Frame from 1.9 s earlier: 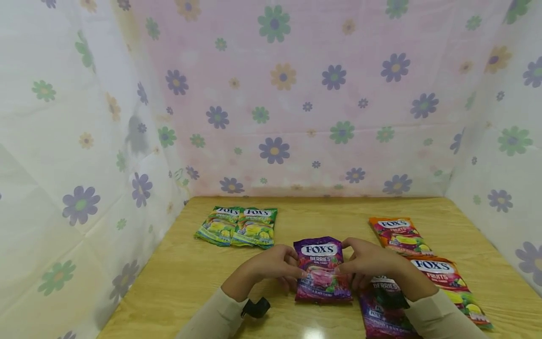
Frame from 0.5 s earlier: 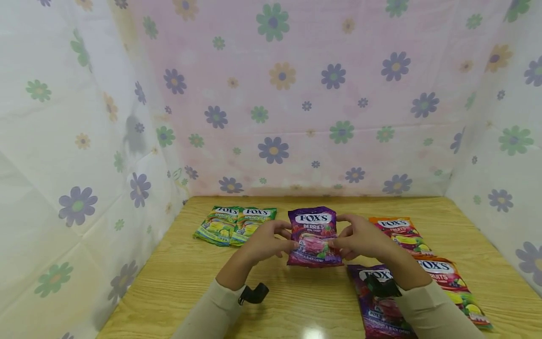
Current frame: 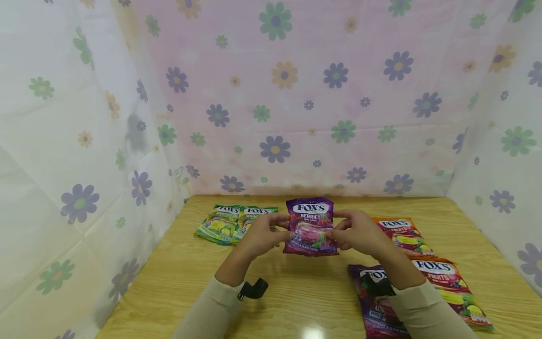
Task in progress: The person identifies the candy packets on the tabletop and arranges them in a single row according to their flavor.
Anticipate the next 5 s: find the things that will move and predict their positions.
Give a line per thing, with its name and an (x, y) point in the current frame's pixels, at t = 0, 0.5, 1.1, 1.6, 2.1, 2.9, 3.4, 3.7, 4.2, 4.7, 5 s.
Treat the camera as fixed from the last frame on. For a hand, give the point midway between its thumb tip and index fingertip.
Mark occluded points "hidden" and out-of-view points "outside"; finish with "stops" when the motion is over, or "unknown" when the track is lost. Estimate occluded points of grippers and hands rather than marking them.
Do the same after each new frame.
purple Fox's Berries candy packet: (310, 226) (305, 218) (298, 213) (294, 216) (294, 219) (293, 225) stops
left hand: (288, 225) (282, 217) (277, 217) (273, 220) (272, 224) (271, 227) (270, 229) (271, 230) stops
right hand: (323, 222) (317, 218) (312, 223) (308, 228) (307, 229) unknown

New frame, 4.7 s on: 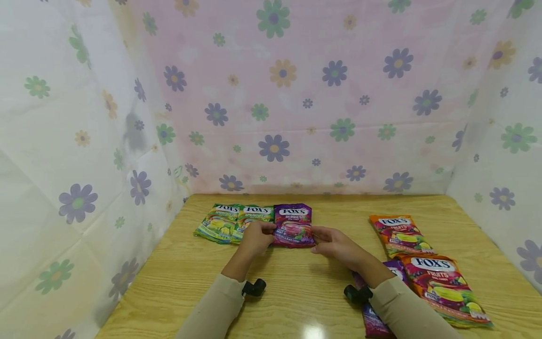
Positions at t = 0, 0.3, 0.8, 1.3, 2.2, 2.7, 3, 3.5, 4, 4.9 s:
purple Fox's Berries candy packet: (371, 311) (371, 311) (371, 311) (371, 311) (371, 311) (371, 311) (371, 311) (371, 311) (388, 301) (376, 295)
left hand: (271, 232) (272, 232) (275, 231) (285, 233) (310, 248) (325, 258) (337, 268) (352, 289) (353, 290) (343, 286)
right hand: (305, 236) (306, 236) (311, 234) (316, 232) (350, 244) (385, 253) (401, 259) (400, 278) (395, 279) (383, 283)

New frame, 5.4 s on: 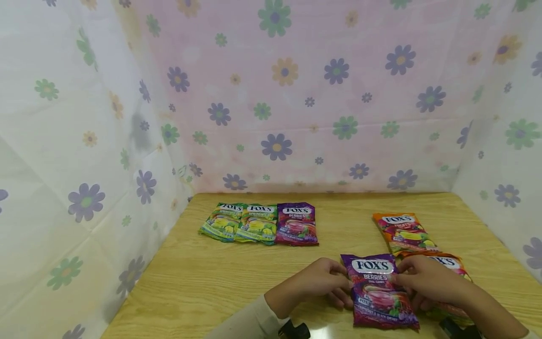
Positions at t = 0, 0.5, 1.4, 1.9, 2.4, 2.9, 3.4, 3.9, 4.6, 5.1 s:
purple Fox's Berries candy packet: (377, 290) (375, 280) (362, 254) (356, 240) (349, 227) (343, 218) (338, 217) (336, 221) (336, 225) (335, 226)
left hand: (348, 280) (345, 270) (335, 244) (330, 230) (326, 223) (321, 221) (317, 221) (317, 225) (318, 227) (319, 230)
right hand: (386, 275) (383, 266) (373, 242) (367, 231) (362, 221) (354, 219) (350, 222) (347, 227) (346, 231) (344, 233)

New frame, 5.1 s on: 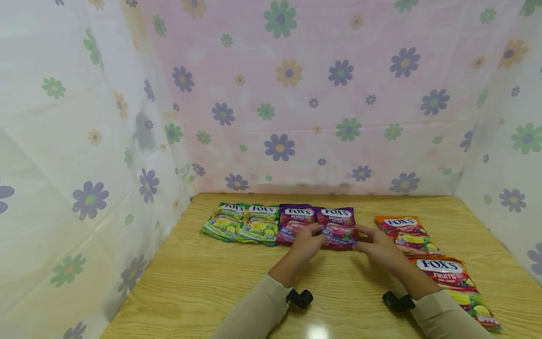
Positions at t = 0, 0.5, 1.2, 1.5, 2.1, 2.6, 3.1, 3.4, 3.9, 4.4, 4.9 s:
orange Fox's Fruits candy packet: (407, 235) (407, 235) (407, 235) (407, 235) (407, 235) (407, 235) (410, 235) (409, 235) (409, 234) (403, 232) (391, 229)
left hand: (321, 232) (322, 233) (323, 231) (324, 229) (350, 221) (381, 228) (386, 233) (386, 233) (385, 230) (381, 227) (372, 222)
right hand: (346, 235) (344, 236) (346, 236) (349, 234) (382, 217) (412, 216) (425, 221) (422, 224) (421, 222) (415, 219) (401, 218)

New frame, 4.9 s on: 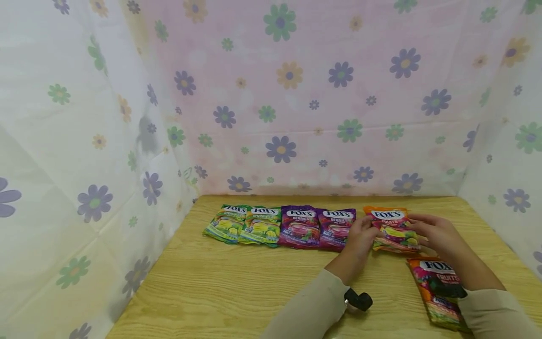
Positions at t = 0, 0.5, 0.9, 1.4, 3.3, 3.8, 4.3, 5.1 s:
orange Fox's Fruits candy packet: (391, 230) (380, 228) stops
orange Fox's Fruits candy packet: (444, 293) (444, 293) (444, 293) (444, 293) (444, 293) (444, 293) (458, 294) (457, 282)
left hand: (374, 223) (363, 221) (361, 221) (363, 220) (399, 246) (414, 273) (423, 286) (422, 276)
right hand: (403, 219) (392, 218) (390, 220) (389, 220) (474, 250) unknown

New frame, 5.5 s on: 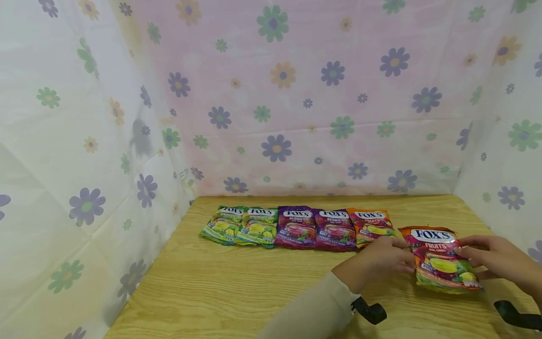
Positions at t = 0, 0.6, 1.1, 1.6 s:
orange Fox's Fruits candy packet: (439, 259) (424, 228) (420, 221) hidden
left hand: (410, 255) (397, 231) (393, 221) unknown
right hand: (450, 244) (437, 220) (433, 213) unknown

